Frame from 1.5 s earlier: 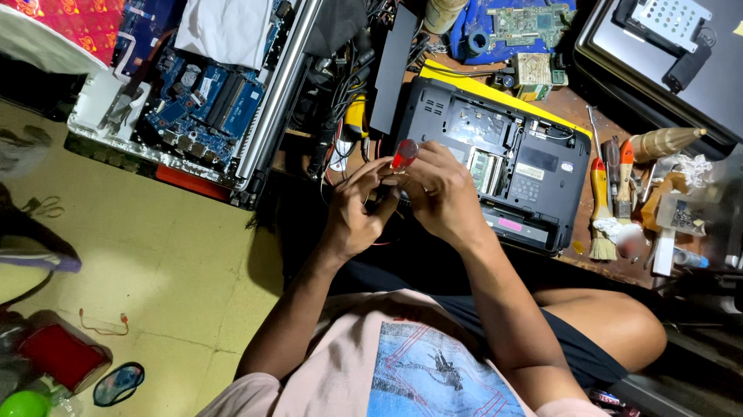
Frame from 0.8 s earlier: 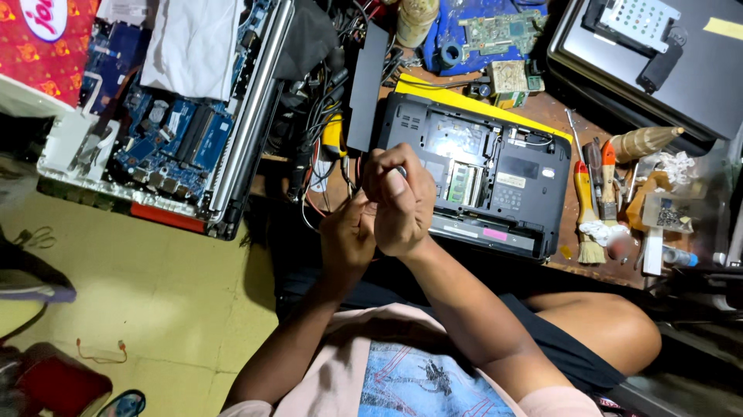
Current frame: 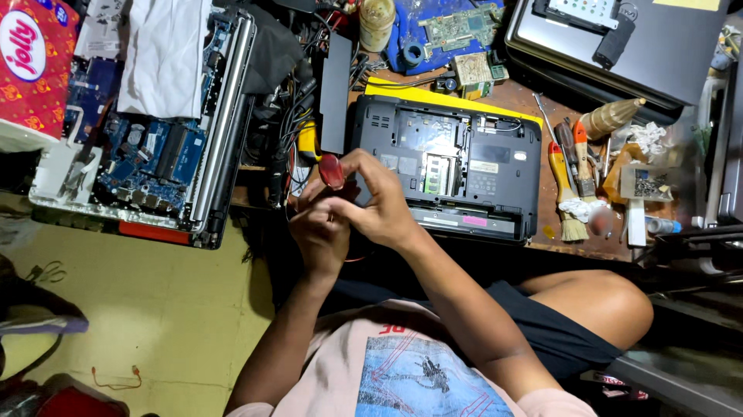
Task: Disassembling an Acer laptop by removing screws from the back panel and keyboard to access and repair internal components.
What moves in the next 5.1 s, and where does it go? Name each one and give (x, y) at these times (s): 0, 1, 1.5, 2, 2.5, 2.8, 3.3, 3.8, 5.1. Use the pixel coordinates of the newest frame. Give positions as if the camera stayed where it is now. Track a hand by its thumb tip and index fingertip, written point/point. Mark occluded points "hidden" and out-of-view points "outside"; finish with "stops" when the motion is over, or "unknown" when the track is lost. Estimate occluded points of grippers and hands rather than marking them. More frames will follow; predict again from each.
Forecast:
red-handled screwdriver: (333, 181) (336, 175) (340, 179) (349, 171) (496, 159) (571, 172) (598, 169) (528, 145) (514, 130)
left hand: (332, 196)/(338, 206) (348, 188)/(340, 194) (347, 203)/(340, 197) (350, 210)/(337, 193) (388, 190)/(397, 181) (453, 194)/(466, 179) (459, 181)/(453, 147) (457, 184)/(452, 152) (473, 149)/(476, 144)
right hand: (321, 201)/(334, 179) (336, 192)/(334, 186) (342, 193)/(340, 187) (348, 192)/(343, 188) (442, 172)/(440, 164) (522, 177)/(521, 173) (564, 166)/(561, 165) (492, 149)/(493, 153) (489, 149)/(479, 134)

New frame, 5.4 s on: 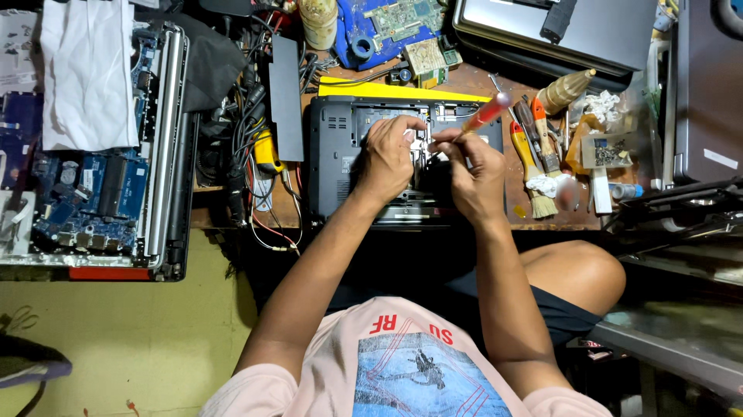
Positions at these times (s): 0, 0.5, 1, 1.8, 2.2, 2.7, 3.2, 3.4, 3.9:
red-handled screwdriver: (467, 129) (567, 143) (479, 84) (459, 70) (459, 64) (462, 52) (445, 66) (458, 67) (460, 72)
left hand: (408, 133)/(423, 129) (395, 131)/(410, 123) (399, 129)/(413, 121) (437, 106)/(434, 110) (430, 108)/(434, 108) (441, 96)/(449, 87) (440, 104)/(436, 102) (448, 102)/(451, 101) (442, 105)/(444, 106)
right hand: (437, 142)/(430, 138) (525, 144)/(524, 137) (448, 97)/(448, 99) (435, 96)/(439, 103) (489, 15)/(471, 34) (489, 2)/outside (431, 79)/(440, 82) (439, 80)/(433, 85) (447, 87)/(438, 78)

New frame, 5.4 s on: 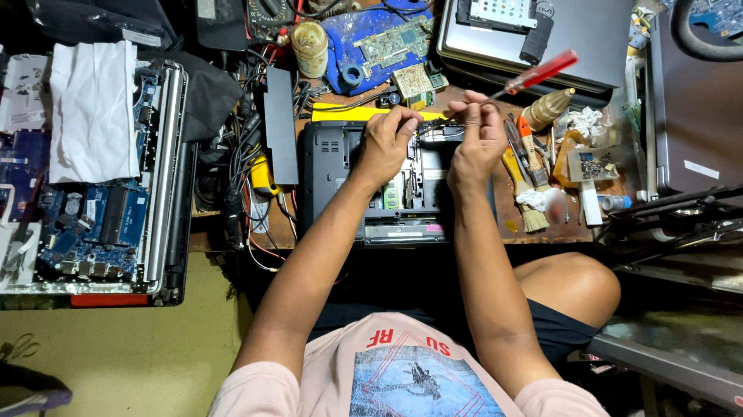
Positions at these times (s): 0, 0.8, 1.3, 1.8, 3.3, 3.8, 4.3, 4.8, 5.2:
red-handled screwdriver: (509, 90) (520, 94) (538, 108) (530, 106) (522, 171) (526, 166) (506, 155) (496, 148) (496, 148)
left hand: (415, 120)/(420, 120) (428, 122)/(426, 125) (513, 209)/(489, 102) (539, 186)/(517, 149) (414, 199)/(406, 177) (429, 206)/(423, 186) (364, 175)/(373, 154) (320, 175)/(323, 158) (314, 176)/(319, 159)
right hand: (474, 103)/(467, 93) (485, 104)/(482, 95) (553, 118)/(510, 97) (501, 113)/(498, 111) (480, 184)/(475, 187) (522, 191)/(521, 181) (521, 190)/(513, 180) (552, 198)/(503, 170) (555, 200)/(504, 170)

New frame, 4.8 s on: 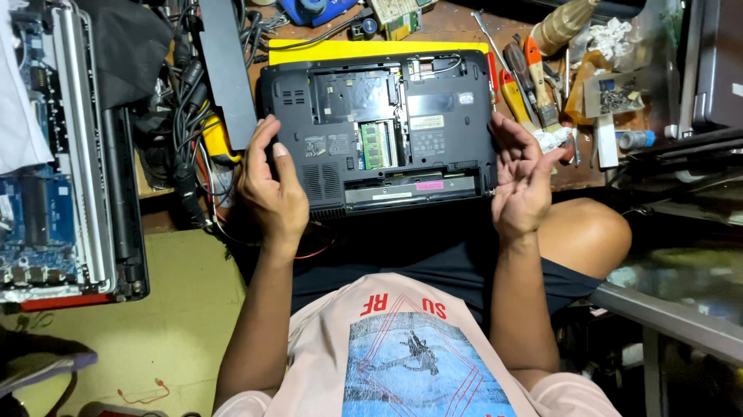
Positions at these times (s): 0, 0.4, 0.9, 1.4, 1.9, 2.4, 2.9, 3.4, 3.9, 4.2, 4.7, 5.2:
metal tweezers: hidden hidden hidden hidden hidden hidden hidden (565, 73) (524, 49) (461, 65) (415, 46) (421, 79)
left hand: (277, 147)/(278, 124) (271, 146)/(275, 124) (268, 147)/(275, 126) (270, 146)/(275, 127) (354, 110)/(362, 98) (395, 91)/(397, 82) (392, 91)/(397, 81) (393, 93)/(395, 83) (378, 91)/(390, 71) (379, 90)/(392, 79) stops
right hand: (562, 155)/(503, 120) (566, 158)/(504, 119) (585, 149)/(553, 126) (585, 205)/(575, 195) (443, 108)/(440, 97) (521, 70)/(524, 67) (538, 63)/(542, 62) (531, 109)/(533, 113) (515, 64)/(553, 31) (449, 63)/(445, 35) (405, 52)/(410, 66) (415, 78)/(406, 75)

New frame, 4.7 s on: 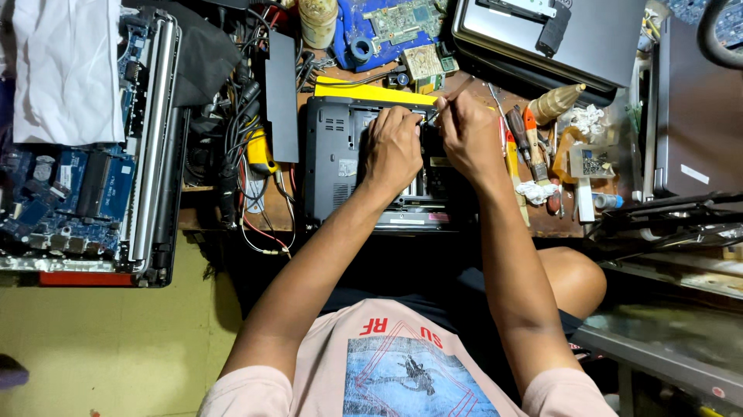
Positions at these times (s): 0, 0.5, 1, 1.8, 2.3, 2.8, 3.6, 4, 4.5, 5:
metal tweezers: (448, 100) (450, 125) (457, 139) (465, 139) (461, 142) (467, 147) (464, 135) (455, 139) (452, 121) (459, 127)
thin white antenna wire: (462, 119) (462, 119) (462, 119) (462, 119) (462, 119) (415, 126) (426, 124) stops
left hand: (414, 130)/(419, 123) (410, 132)/(419, 124) (409, 133)/(419, 124) (409, 131)/(420, 123) (414, 122)/(415, 125) (413, 126)/(412, 130) (422, 121)/(413, 132) (412, 125)/(405, 136) (416, 129)/(416, 132) (403, 107)/(401, 115)
right hand: (440, 102)/(441, 114) (446, 124)/(437, 121) (445, 132)/(437, 124) (449, 132)/(441, 123) (448, 136)/(436, 126) (460, 142)/(448, 138) (460, 129)/(447, 120) (450, 128)/(440, 126) (442, 121)/(439, 124) (447, 125)/(440, 121)

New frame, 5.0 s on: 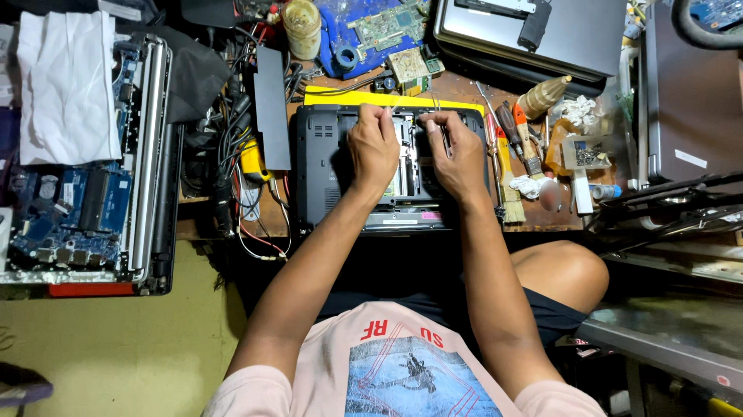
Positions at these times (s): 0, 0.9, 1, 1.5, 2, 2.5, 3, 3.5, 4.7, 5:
metal tweezers: (442, 125) (438, 155) (440, 151) (445, 153) (463, 150) (471, 143) (502, 149) (560, 154) hidden hidden
thin white antenna wire: (406, 122) (434, 123) (445, 126) (454, 132) (477, 127) (488, 128) (470, 159) (491, 179) (453, 143) (453, 143)
left hand: (386, 109)/(385, 118) (396, 110)/(401, 109) (398, 113)/(403, 111) (388, 160)/(405, 150) (390, 163)/(407, 162) (400, 176)/(408, 155) (417, 187)/(424, 174) (427, 213)/(434, 183) (425, 208)/(418, 170) (405, 194)/(398, 163)
right hand: (430, 124)/(424, 120) (423, 144)/(423, 151) (421, 146)/(424, 151) (422, 144)/(421, 149) (443, 136)/(438, 140) (463, 131)/(455, 133) (502, 127)/(488, 129) (586, 156)/(564, 132) (489, 168)/(490, 160) (473, 171)/(492, 157)

